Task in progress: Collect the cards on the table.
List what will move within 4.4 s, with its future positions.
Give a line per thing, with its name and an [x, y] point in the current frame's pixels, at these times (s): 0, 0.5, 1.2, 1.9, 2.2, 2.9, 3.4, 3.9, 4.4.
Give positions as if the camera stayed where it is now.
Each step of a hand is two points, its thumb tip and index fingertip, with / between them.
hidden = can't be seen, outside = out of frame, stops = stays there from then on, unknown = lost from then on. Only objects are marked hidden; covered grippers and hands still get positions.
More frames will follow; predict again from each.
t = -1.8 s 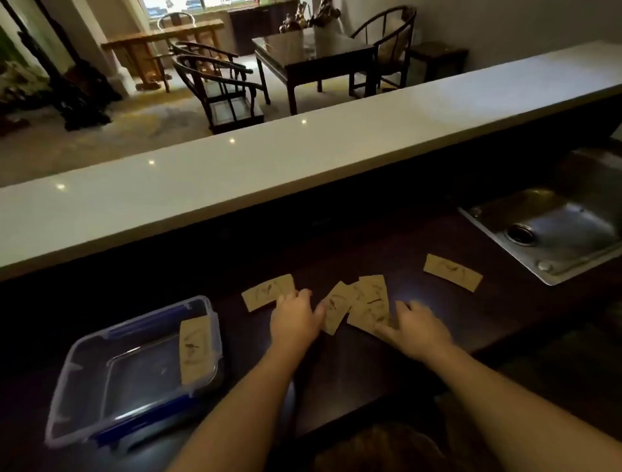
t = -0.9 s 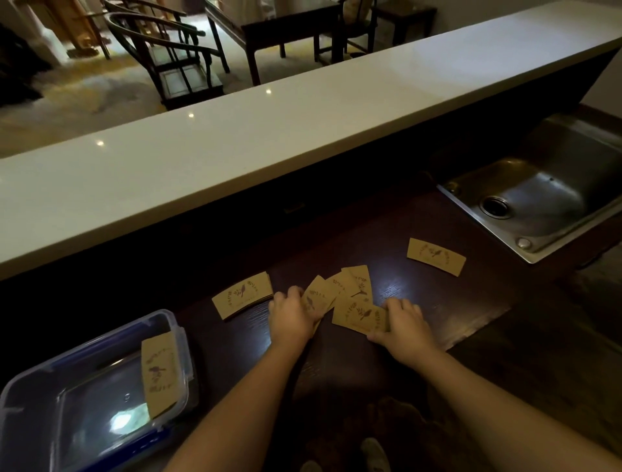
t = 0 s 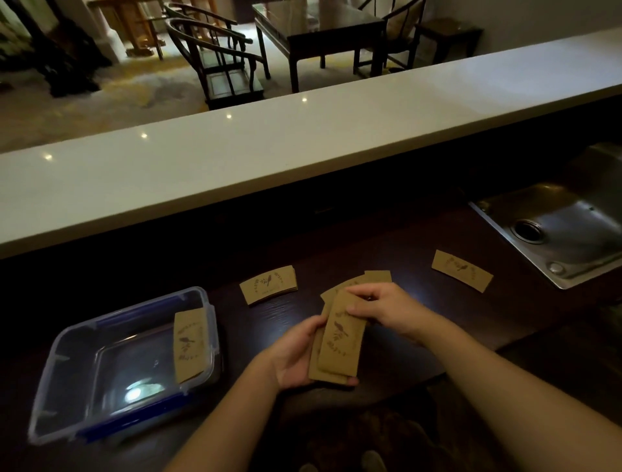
brown printed card stack: [328, 348] [308, 348] [282, 336] [329, 335] [319, 341] [311, 334] [328, 327] [340, 332] [334, 328]
brown printed card: [343, 286] [343, 286] [351, 293] [331, 339] hidden hidden hidden hidden hidden
brown printed card: [379, 278] [379, 278] [379, 278] [379, 278] [380, 290] [362, 324] [332, 324] hidden hidden
left hand: [335, 318]/[360, 330] [319, 327]/[337, 333] [271, 299]/[308, 320] [345, 330]/[356, 330] [324, 337]/[333, 328] [305, 325]/[316, 315] [322, 316]/[325, 301] [338, 319]/[346, 302] [334, 315]/[340, 299]
right hand: [345, 307]/[339, 294] [319, 305]/[319, 299] [366, 284]/[378, 284] [330, 295]/[331, 292] [376, 287]/[399, 297] [364, 305]/[346, 288] [337, 296]/[351, 286] [407, 273]/[406, 273] [465, 278]/[477, 269]

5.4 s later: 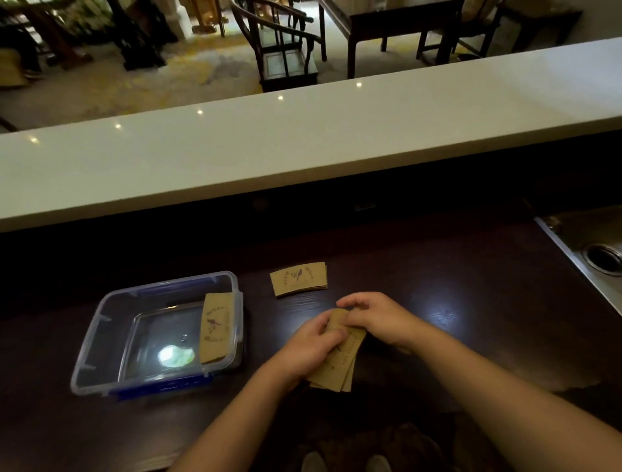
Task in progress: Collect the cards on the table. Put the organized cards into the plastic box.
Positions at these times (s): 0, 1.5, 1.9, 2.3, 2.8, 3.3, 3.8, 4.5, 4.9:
brown printed card stack: [336, 352] [305, 276] [320, 291] [316, 292] [324, 290] [328, 294] [327, 292] [274, 282] [174, 305]
left hand: [348, 329]/[352, 312] [299, 295]/[291, 267] [314, 313]/[305, 281] [319, 304]/[306, 284] [317, 304]/[313, 279] [317, 305]/[314, 285] [316, 302]/[314, 281] [269, 285]/[274, 277] [167, 305]/[176, 300]
right hand: [338, 319]/[334, 305] [318, 297]/[302, 253] [331, 301]/[319, 264] [325, 308]/[319, 265] [331, 302]/[324, 285] [338, 304]/[333, 272] [339, 301]/[333, 274] [280, 256]/[268, 235] [199, 267]/[198, 259]

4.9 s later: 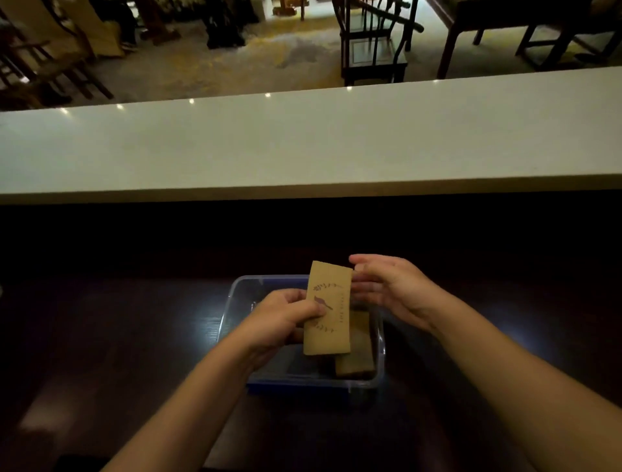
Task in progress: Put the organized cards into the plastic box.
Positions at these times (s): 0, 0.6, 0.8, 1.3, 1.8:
brown printed card stack: [328, 308] [304, 335] [311, 336] [301, 329] [301, 329]
left hand: [323, 308]/[329, 304] [302, 329]/[301, 327] [309, 331]/[308, 328] [300, 326]/[299, 315] [299, 321]/[295, 315]
right hand: [355, 271]/[347, 260] [375, 321]/[366, 325] [374, 322]/[365, 323] [356, 316]/[347, 317] [353, 315]/[343, 316]

